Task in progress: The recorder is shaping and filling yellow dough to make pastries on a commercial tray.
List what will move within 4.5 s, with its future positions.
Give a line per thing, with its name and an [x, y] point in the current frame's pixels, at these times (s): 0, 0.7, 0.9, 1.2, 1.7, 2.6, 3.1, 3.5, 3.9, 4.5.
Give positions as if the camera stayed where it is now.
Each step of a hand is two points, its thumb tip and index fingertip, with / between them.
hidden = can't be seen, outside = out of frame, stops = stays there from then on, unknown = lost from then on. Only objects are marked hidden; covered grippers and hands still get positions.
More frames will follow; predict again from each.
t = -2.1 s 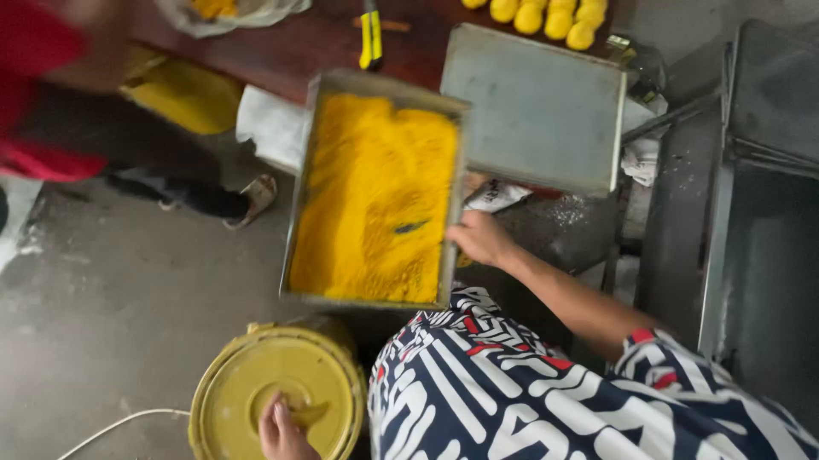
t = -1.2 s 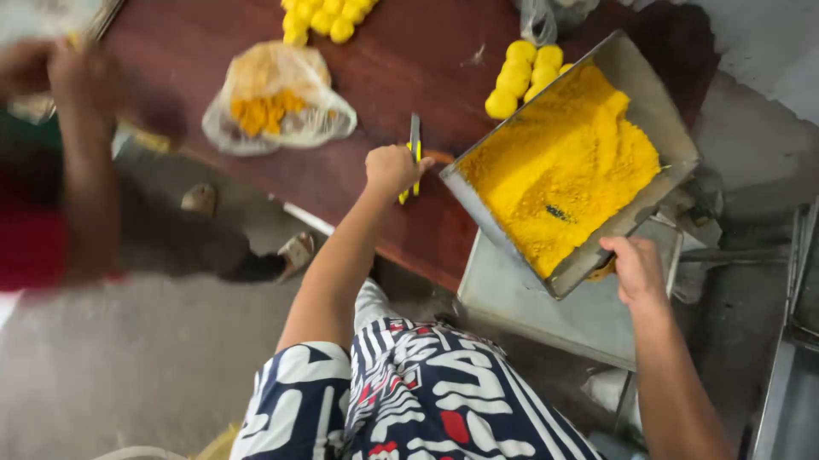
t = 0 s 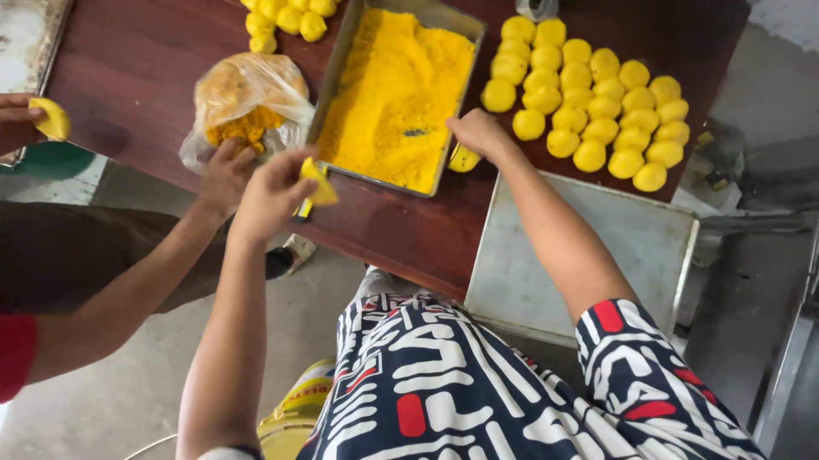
half-moon yellow dough piece: [319, 184] [389, 49] [379, 50] [364, 51] [335, 53] [342, 112] [337, 94] [347, 95] [387, 87] [350, 88]
half-moon yellow dough piece: [465, 157] [560, 273] [557, 275] [542, 257] [417, 59] [415, 73] [414, 80] [411, 84] [391, 87] [394, 92]
left hand: [317, 183]/[321, 157] [398, 71]/[379, 28] [419, 68]/[387, 32] [427, 82]/[394, 42] [270, 42]/[345, 39] [309, 108]/[349, 103] [283, 86]/[347, 76] [320, 75]/[358, 71] [376, 90]/[378, 78] [359, 83]/[360, 72]
right hand: [451, 123]/[464, 134] [579, 245]/[564, 246] [579, 245]/[564, 247] [565, 232]/[551, 232] [418, 74]/[420, 52] [362, 101]/[373, 54] [449, 54]/[420, 68] [434, 56]/[416, 66] [418, 75]/[416, 77] [438, 59]/[398, 73]

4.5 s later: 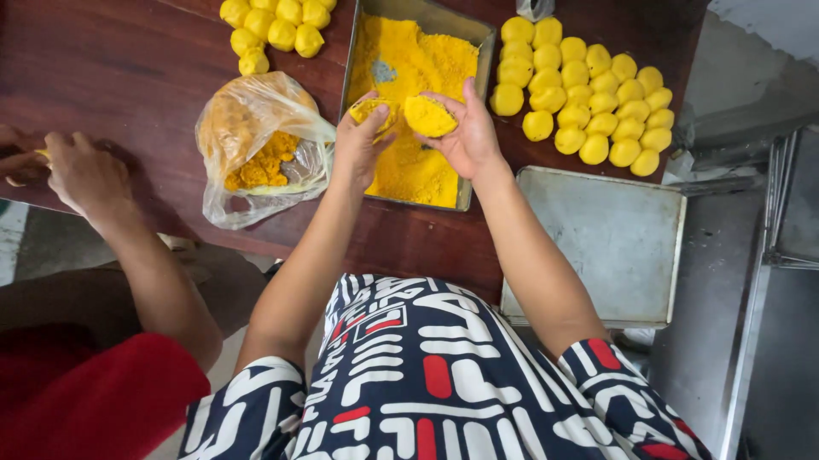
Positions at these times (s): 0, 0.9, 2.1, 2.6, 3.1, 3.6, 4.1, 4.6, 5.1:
half-moon yellow dough piece: [371, 112] [414, 131] [531, 262] [576, 279] [571, 277] [564, 272] [570, 270] [568, 267] [587, 255]
half-moon yellow dough piece: [430, 116] [461, 165] [557, 295] [588, 303] stops
left hand: [385, 108]/[376, 93] [435, 150]/[417, 112] [529, 276]/[529, 247] [573, 264]/[577, 262] [570, 269]/[562, 260] [551, 255]/[551, 247] [551, 265]/[547, 251] [552, 251]/[547, 244] [544, 281]/[540, 268]
right hand: [474, 80]/[422, 94] [496, 149]/[459, 147] [555, 305]/[556, 298] [582, 286]/[573, 275] [582, 287]/[579, 283] [577, 283]/[575, 279] [578, 295]/[581, 288] [569, 275]/[575, 272] [574, 303]/[578, 295]

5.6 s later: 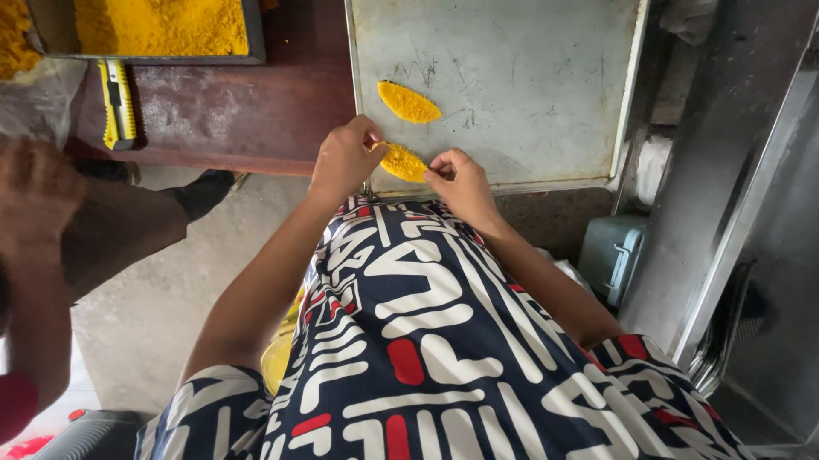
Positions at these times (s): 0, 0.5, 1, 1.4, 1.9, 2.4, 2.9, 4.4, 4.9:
metal pan of yellow crumbs: [154, 28] [154, 28] [154, 28] [154, 28] [154, 28] [154, 28] outside outside outside
flat metal baking tray: [494, 83] [494, 80] [526, 77] [543, 80] stops
half-moon yellow dough piece: [403, 162] [430, 148] stops
yellow dough ball: hidden hidden hidden hidden outside outside [324, 77] [303, 108] [309, 117]
left hand: [384, 146]/[375, 139] [360, 120]/[342, 93] [397, 121]/[376, 79] [404, 115]/[393, 72] [318, 128]/[306, 96] [175, 112]/[148, 84] [139, 35]/[120, 19] [346, 29]/outside [343, 49]/outside
right hand: [425, 175]/[434, 168] [573, 121]/[598, 105] [655, 122]/[633, 134] [663, 127]/[652, 131] [489, 18]/outside outside [314, 70]/[327, 52] [517, 166]/[522, 152] [514, 161]/[518, 147]

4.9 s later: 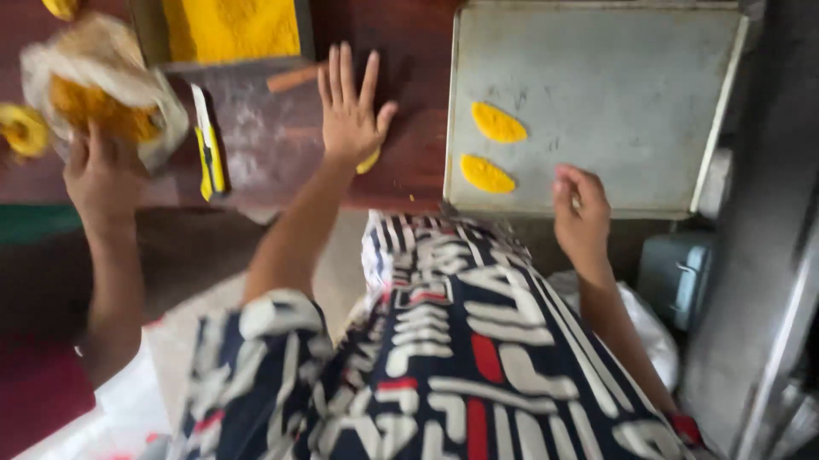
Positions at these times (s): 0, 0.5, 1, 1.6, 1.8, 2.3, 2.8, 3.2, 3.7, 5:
yellow utility knife: [207, 147] [207, 147] [207, 147] [207, 147] [207, 147] [205, 146] [360, 174] [435, 194] [352, 156] [415, 112]
yellow dough ball: [367, 158] [354, 156] [340, 154] [324, 152] [317, 149] [317, 152] [328, 156] [344, 150] [347, 150] hidden
left hand: [395, 98]/[364, 52] [393, 118]/[354, 69] [343, 175]/[318, 134] [306, 174]/[286, 133] [254, 197]/[211, 162] [209, 189]/[179, 166] [337, 228]/[317, 194] [390, 190]/[364, 136] [327, 163]/[323, 124] [298, 160]/[293, 146]
right hand: [563, 184]/[566, 170] [533, 174]/[534, 159] [343, 198]/[351, 145] [316, 178]/[330, 125] [299, 171]/[318, 116] [274, 198]/[279, 143] [348, 185]/[351, 170] [430, 193]/[448, 146] [339, 189]/[340, 143] [352, 149]/[342, 115]

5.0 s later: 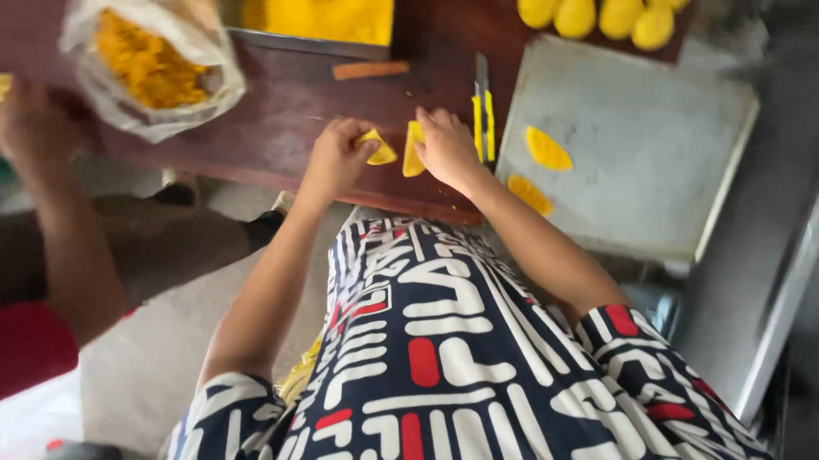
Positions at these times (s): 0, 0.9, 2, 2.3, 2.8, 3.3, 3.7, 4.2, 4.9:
half-moon yellow dough piece: [376, 148] hidden outside outside outside [553, 92] [580, 86] [616, 76] [616, 76]
half-moon yellow dough piece: [415, 148] [444, 109] outside outside outside [622, 171] [668, 178] [649, 175] [617, 110]
left hand: [375, 141]/[373, 126] outside outside outside outside [552, 81]/[553, 83] [569, 86]/[548, 61] [627, 160]/[615, 149] [607, 93]/[596, 83]
right hand: [417, 141]/[416, 107] [463, 113]/[463, 97] outside outside outside [679, 182]/[626, 157] [722, 178]/[666, 161] [702, 167]/[649, 157] [633, 112]/[623, 105]

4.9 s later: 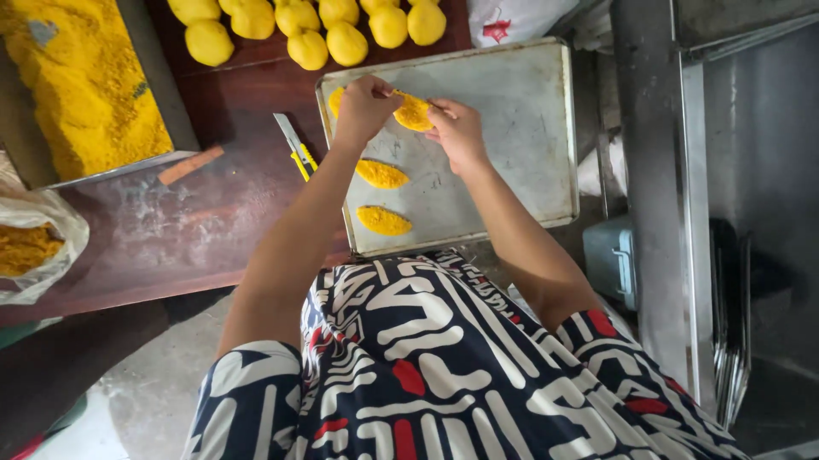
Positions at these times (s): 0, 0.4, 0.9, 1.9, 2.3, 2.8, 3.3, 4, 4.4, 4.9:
half-moon yellow dough piece: [338, 101] [342, 109] [345, 116] [358, 116] stops
yellow dough ball: [209, 43] [209, 43] [209, 43] [209, 43] [209, 43] [209, 43] [209, 43] [221, 46] [238, 227] [248, 230]
left hand: [398, 99]/[388, 93] [386, 97]/[377, 91] [342, 104]/[333, 92] [358, 97]/[353, 78] [360, 169]/[349, 161] [355, 164]/[349, 156] [256, 165]/[232, 143] [229, 49]/[202, 45] [229, 232]/[220, 212] [252, 181]/[213, 148]
right hand: [429, 108]/[425, 101] [427, 104]/[434, 101] [358, 131]/[372, 123] [427, 146]/[434, 143] [395, 187]/[404, 176] [396, 181]/[404, 175] [333, 111]/[330, 86] [273, 140]/[282, 130] [321, 192]/[315, 166] [371, 194]/[368, 169]

